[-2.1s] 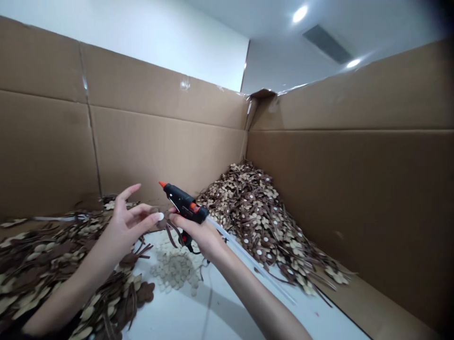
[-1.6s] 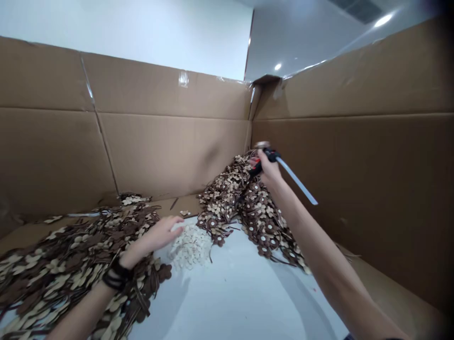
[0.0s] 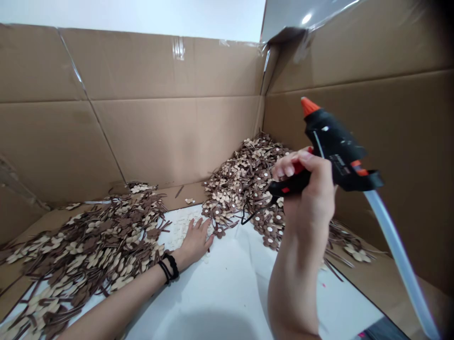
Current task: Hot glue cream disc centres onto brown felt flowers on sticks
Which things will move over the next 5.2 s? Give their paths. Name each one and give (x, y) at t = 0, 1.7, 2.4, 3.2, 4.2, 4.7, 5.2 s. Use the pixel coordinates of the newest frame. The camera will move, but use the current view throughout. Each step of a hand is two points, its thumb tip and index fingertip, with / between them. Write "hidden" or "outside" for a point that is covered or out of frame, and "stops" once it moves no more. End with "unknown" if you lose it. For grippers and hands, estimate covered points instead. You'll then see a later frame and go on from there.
black and orange hot glue gun: (335, 151) (365, 150) (427, 160) (312, 160) (210, 190) (181, 199) (182, 195)
brown felt flower: hidden hidden hidden hidden (149, 194) (116, 195) (121, 194)
left hand: (212, 235)/(211, 221) (251, 217)/(241, 201) (237, 248)/(240, 237) (202, 255)/(201, 236) (146, 202)/(149, 197) (97, 194)/(127, 192) (104, 193)/(129, 192)
right hand: (298, 153)/(301, 163) (319, 146)/(318, 160) (359, 162)/(356, 176) (266, 160)/(267, 169) unknown

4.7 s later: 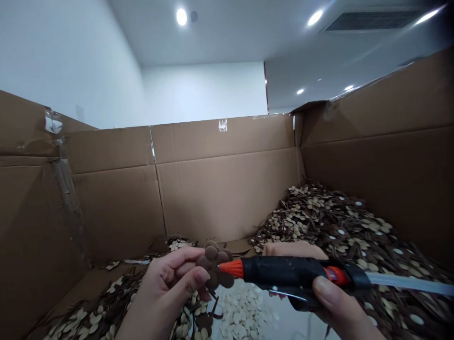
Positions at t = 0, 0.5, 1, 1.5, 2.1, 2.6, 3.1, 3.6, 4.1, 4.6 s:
black and orange hot glue gun: (294, 276) (291, 268) (279, 248) (270, 233) (298, 218) (290, 219) (268, 231) (267, 234) (273, 232) (272, 232)
brown felt flower: (216, 264) (218, 263) (220, 249) (239, 247) (260, 221) (253, 227) (237, 246) (238, 248) (243, 245) (245, 248)
cream disc: hidden hidden hidden hidden hidden (226, 268) (221, 240) (233, 245) (237, 242) (246, 246)
left hand: (210, 263)/(216, 258) (214, 262)/(216, 258) (214, 247)/(216, 240) (224, 242)/(232, 240) (226, 316)/(230, 316) (225, 269)/(224, 275) (219, 241)/(218, 243) (227, 252)/(231, 252) (232, 260)/(238, 248) (235, 262)/(242, 238)
right hand: (313, 272)/(269, 263) (294, 261)/(270, 257) unknown

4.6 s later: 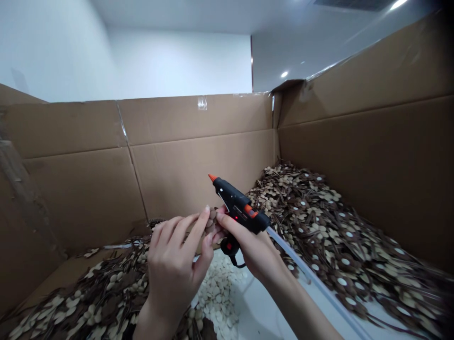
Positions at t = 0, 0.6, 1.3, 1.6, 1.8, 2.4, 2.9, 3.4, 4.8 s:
black and orange hot glue gun: (238, 204) (247, 204) (263, 194) (232, 222) (233, 219) (230, 216) (227, 207) (230, 205) (220, 210)
brown felt flower: (211, 220) (225, 223) hidden hidden hidden hidden hidden hidden hidden
cream disc: (214, 219) (225, 222) hidden hidden hidden hidden hidden hidden hidden
brown felt flower: hidden hidden (192, 229) (190, 222) (186, 220) (181, 218) (209, 230) (215, 224) (200, 227)
left hand: (202, 234)/(209, 212) (175, 267)/(179, 263) (188, 229)/(190, 231) (188, 219)/(191, 218) (184, 219)/(189, 217) (178, 219)/(181, 217) (206, 227)/(209, 229) (208, 223)/(212, 232) (183, 220)/(181, 221)
right hand: (218, 212)/(210, 220) (238, 215)/(240, 214) (263, 189)/(248, 214) (235, 211)/(230, 240) (235, 206)/(231, 239) (226, 209)/(239, 232) (214, 219)/(210, 220) (220, 217)/(220, 219) (206, 220)/(203, 228)

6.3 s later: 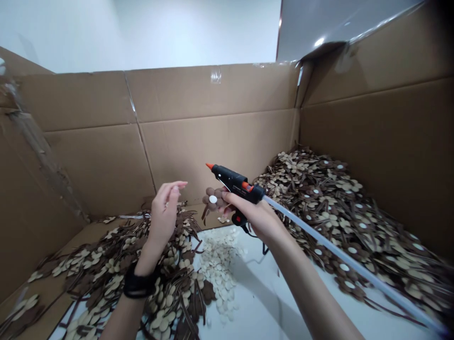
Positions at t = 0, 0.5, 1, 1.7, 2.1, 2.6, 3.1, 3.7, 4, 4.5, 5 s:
black and orange hot glue gun: (236, 184) (288, 170) (259, 171) (225, 186) (215, 200) (218, 201) (222, 189) (242, 177) (253, 173) (251, 174) (229, 186)
brown felt flower: hidden hidden hidden (176, 197) (174, 200) (177, 204) (184, 203) (215, 183) (225, 176) (223, 178) (208, 200)
left hand: (176, 188)/(186, 186) (199, 236)/(205, 235) (189, 227)/(193, 229) (177, 187)/(175, 187) (182, 190)/(177, 192) (185, 192)/(179, 191) (187, 192)/(183, 191) (182, 198)/(187, 196) (200, 241)/(204, 238) (208, 230)/(208, 232) (193, 194)/(193, 197)
right hand: (221, 194)/(218, 202) (278, 158)/(271, 163) (242, 175)/(243, 183) (218, 186)/(215, 205) (218, 191)/(216, 219) (214, 192)/(224, 216) (207, 198)/(207, 199) (225, 183)/(223, 185) (235, 177)/(236, 179) (234, 178)/(232, 180) (215, 194)/(214, 199)

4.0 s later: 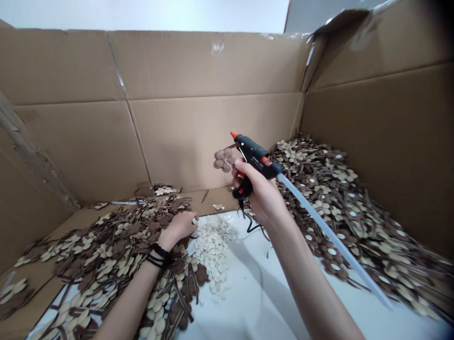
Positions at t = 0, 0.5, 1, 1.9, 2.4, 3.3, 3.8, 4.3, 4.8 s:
black and orange hot glue gun: (255, 157) (253, 158) (228, 171) (231, 168) (234, 167) (225, 173) (286, 150) (202, 190) (220, 180)
brown felt flower: (224, 160) (222, 163) (204, 186) (208, 184) (206, 182) (200, 189) (260, 137) hidden hidden
cream disc: hidden hidden (191, 178) (205, 182) (206, 182) (198, 188) (260, 136) hidden hidden
brown felt flower: hidden hidden hidden hidden hidden (183, 192) (133, 193) (179, 202) (192, 194)
left hand: (195, 227)/(198, 225) (203, 217)/(203, 218) (188, 179)/(188, 182) (198, 192)/(206, 187) (180, 175)/(184, 169) (195, 185)/(195, 185) (130, 172)/(134, 168) (157, 185)/(150, 192) (179, 175)/(187, 178)
right hand: (235, 161)/(235, 164) (234, 163)/(231, 165) (212, 179)/(211, 185) (215, 176)/(214, 185) (218, 177)/(214, 180) (206, 181)/(202, 186) (267, 154)/(260, 157) (189, 213)/(196, 204) (200, 196)/(206, 195)

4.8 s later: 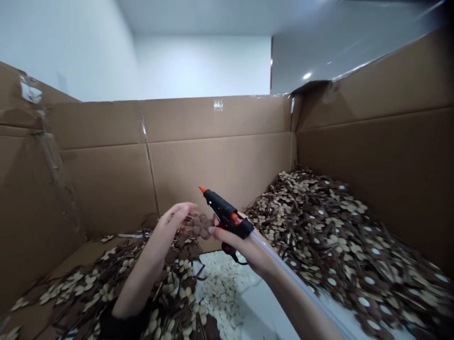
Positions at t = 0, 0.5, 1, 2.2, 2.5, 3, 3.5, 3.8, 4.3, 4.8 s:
black and orange hot glue gun: (227, 213) (238, 213) (239, 212) (240, 199) (255, 194) (253, 194) (248, 196) (233, 205) (233, 206) (237, 204)
brown felt flower: (202, 226) (188, 205) (196, 211) (216, 207) (231, 198) (229, 199) (225, 203) (213, 218) (217, 223) (217, 219)
cream disc: hidden hidden hidden hidden hidden hidden hidden (199, 209) (212, 216) (214, 216)
left hand: (191, 208)/(197, 211) (189, 206)/(184, 209) (192, 211)/(187, 216) (217, 228)/(213, 218) (205, 262)/(208, 264) (204, 272)/(208, 271) (205, 247)/(206, 246) (199, 210)/(195, 209) (206, 222)/(212, 218) (205, 223)/(213, 218)
right hand: (210, 228)/(215, 227) (235, 206)/(228, 232) (240, 201)/(239, 235) (226, 207)/(227, 214) (240, 199)/(241, 201) (238, 199)/(238, 201) (234, 201)/(239, 213) (221, 213)/(219, 217) (220, 216)/(218, 221) (223, 215)/(220, 215)

